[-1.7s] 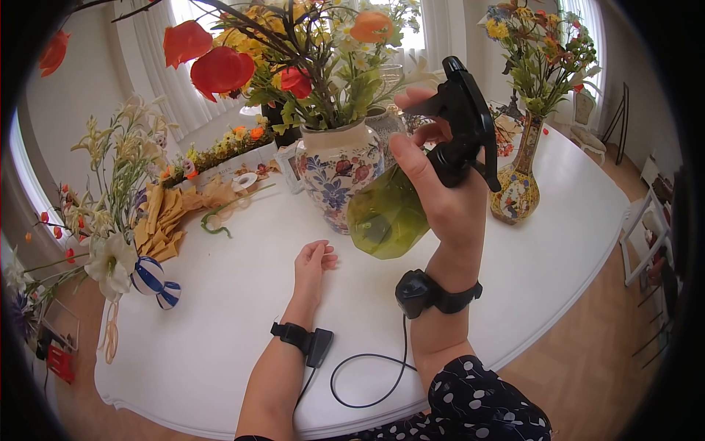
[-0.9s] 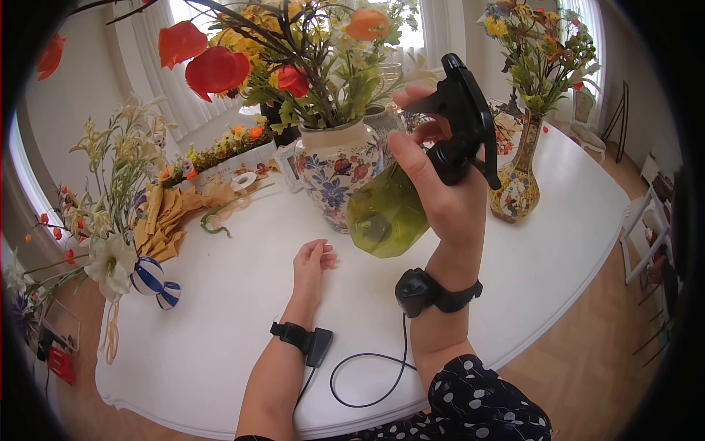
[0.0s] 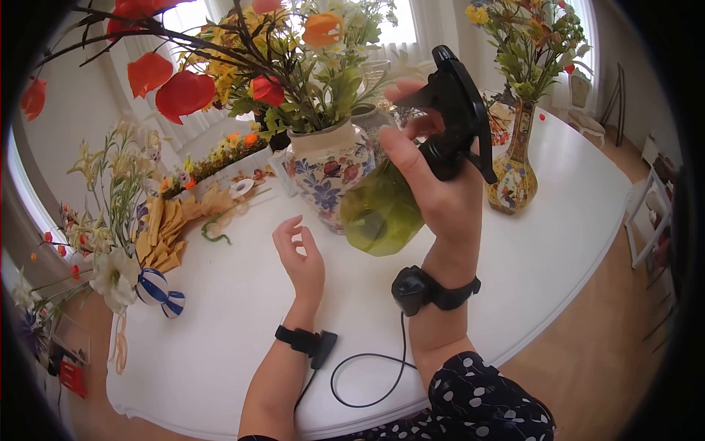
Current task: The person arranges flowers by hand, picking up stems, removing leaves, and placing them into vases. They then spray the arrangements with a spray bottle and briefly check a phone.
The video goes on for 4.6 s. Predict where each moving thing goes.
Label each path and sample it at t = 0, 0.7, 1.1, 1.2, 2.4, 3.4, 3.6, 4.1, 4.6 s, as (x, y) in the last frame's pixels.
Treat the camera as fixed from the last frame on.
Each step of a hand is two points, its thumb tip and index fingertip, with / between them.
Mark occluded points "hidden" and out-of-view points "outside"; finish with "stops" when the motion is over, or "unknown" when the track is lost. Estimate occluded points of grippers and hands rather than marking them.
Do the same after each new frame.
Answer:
green spray bottle: (405, 187) (434, 184) (431, 184) (429, 184) (402, 188) (406, 185) (412, 183) (413, 186) (420, 181)
floral ceramic vase with bouquet: (333, 174) (346, 164) (349, 165) (348, 166) (339, 176) (347, 178) stops
left hand: (306, 232)/(300, 221) (358, 196)/(352, 151) (342, 168)/(328, 134) (340, 164)/(325, 130) (328, 152)/(313, 131) (326, 153)/(317, 136) stops
right hand: (381, 134)/(404, 87) (415, 129)/(437, 85) (411, 132)/(433, 85) (410, 130)/(431, 88) (380, 141)/(399, 91) (397, 124)/(415, 93) (402, 121)/(422, 90) (403, 130)/(419, 101) (410, 118)/(430, 88)

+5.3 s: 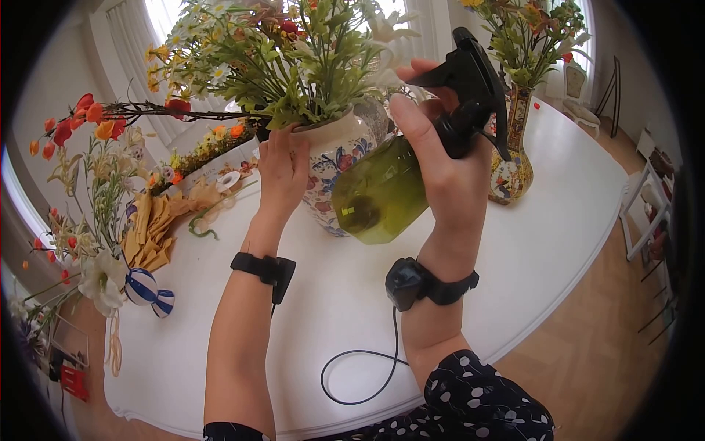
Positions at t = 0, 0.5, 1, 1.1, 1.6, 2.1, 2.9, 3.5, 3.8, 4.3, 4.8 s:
left hand: (304, 143)/(297, 126) (304, 144)/(296, 125) (305, 145)/(297, 126) (305, 145)/(297, 126) (304, 144)/(297, 125) (304, 144)/(297, 125) (307, 148)/(299, 125) (309, 148)/(302, 125) (312, 146)/(303, 124) (323, 140)/(303, 127) (316, 138)/(294, 127)
right hand: (396, 104)/(421, 65) (394, 116)/(417, 87) (394, 105)/(416, 69) (391, 106)/(413, 72) (392, 111)/(410, 78) (397, 104)/(425, 65) (394, 106)/(418, 67) (391, 106)/(415, 68) (384, 108)/(408, 69) (389, 108)/(413, 69) (397, 107)/(421, 67)

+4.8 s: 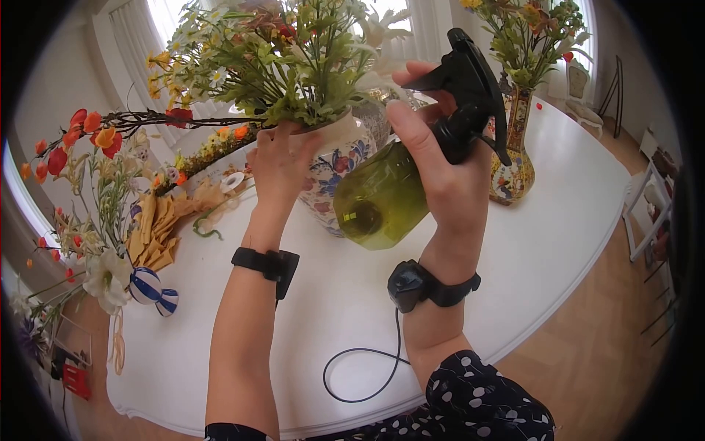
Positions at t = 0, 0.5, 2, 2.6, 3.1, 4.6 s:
floral ceramic vase with bouquet: (329, 171) (323, 175) (318, 179) stops
left hand: (318, 139)/(296, 129) (304, 142)/(285, 129) (281, 145)/(271, 133) (281, 145)/(267, 128) (282, 146)/(272, 134) (283, 145)/(273, 133)
right hand: (394, 108)/(417, 69) (390, 113)/(415, 72) (384, 114)/(405, 75) (382, 120)/(400, 92) (380, 115)/(401, 77) (385, 114)/(405, 86)

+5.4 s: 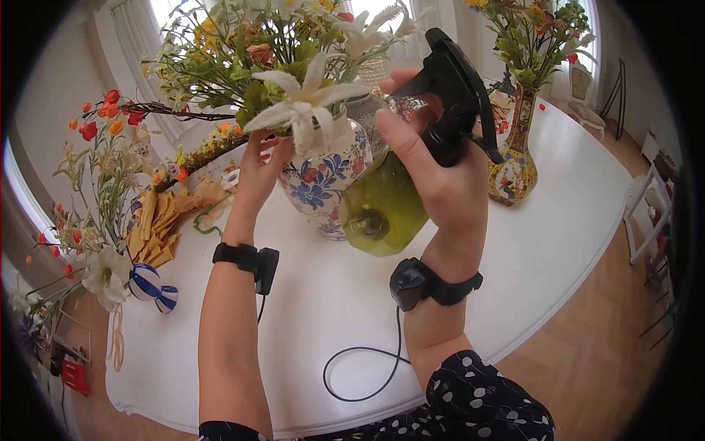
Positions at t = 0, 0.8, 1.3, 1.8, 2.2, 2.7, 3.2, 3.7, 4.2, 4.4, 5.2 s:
green spray bottle: (403, 183) (402, 180) (403, 180) (400, 181) (399, 182) (390, 185) (395, 181) (350, 199) (278, 246) (248, 277) (176, 358)
left hand: (286, 141)/(275, 129) (285, 143)/(271, 124) (286, 142)/(276, 131) (287, 143)/(277, 131) (288, 144)/(277, 129) (285, 153)/(276, 135) (301, 208)/(283, 176) (304, 242)/(298, 223) (256, 253)/(268, 248) (252, 258)/(263, 252) (184, 290)/(193, 283)
right hand: (383, 119)/(402, 79) (379, 117)/(404, 72) (383, 116)/(406, 73) (379, 117)/(401, 73) (375, 119)/(399, 72) (369, 119)/(392, 73) (389, 104)/(418, 64) (343, 123)/(364, 71) (251, 188)/(255, 118) (219, 241)/(221, 155) (171, 353)/(142, 324)

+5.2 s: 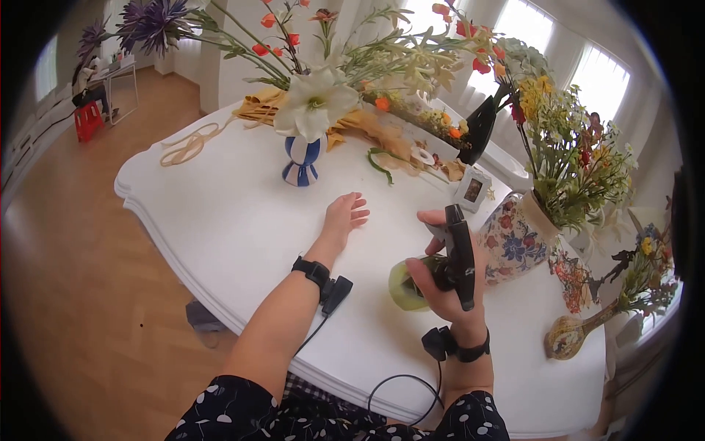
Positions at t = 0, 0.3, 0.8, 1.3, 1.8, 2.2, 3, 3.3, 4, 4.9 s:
green spray bottle: (430, 276) (343, 213) (342, 173) (398, 175) (440, 173) (448, 183) (454, 206) (456, 248) (515, 317) (528, 334)
left hand: (354, 194)/(361, 197) (363, 201)/(369, 196) (365, 198)/(368, 183) (364, 200)/(377, 199) (358, 199)/(368, 200) (340, 189)/(351, 191) (360, 191)/(373, 201) (368, 203)/(375, 209) (389, 217)/(392, 223) (526, 335)/(542, 316)
right hand: (410, 262)/(428, 218) (321, 187)/(334, 158) (345, 126)/(356, 119) (409, 128)/(429, 101) (455, 134)/(472, 118) (467, 138)/(486, 120) (450, 161)/(469, 142) (448, 207)/(459, 188) (529, 289)/(533, 281) (541, 309)/(558, 302)

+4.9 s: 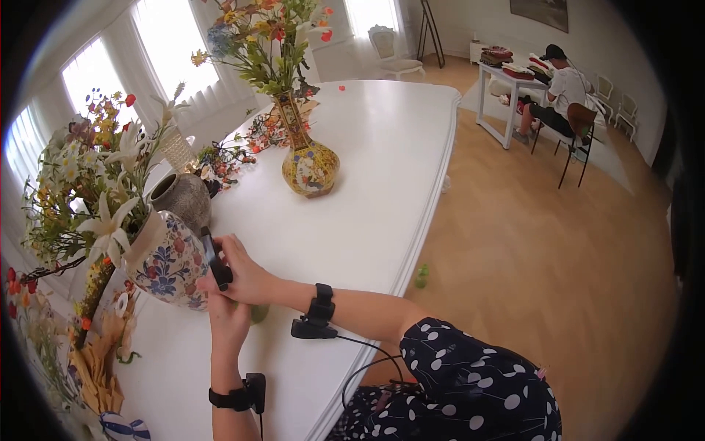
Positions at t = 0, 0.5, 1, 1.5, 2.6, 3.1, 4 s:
green spray bottle: (240, 291) (247, 274) (248, 229) (225, 107) (273, 87) (297, 105) (247, 264)
left hand: (244, 289)/(226, 263) (247, 269)/(225, 249) (229, 283)/(236, 274) (234, 285)/(241, 279) (232, 288)/(241, 282) (232, 288)/(241, 283) (249, 284)/(238, 274)
right hand: (202, 286)/(209, 241) (216, 244)/(219, 234) (228, 193)/(236, 173) (187, 68)/(212, 63) (251, 41)/(273, 40) (285, 61)/(297, 57) (216, 260)/(223, 222)

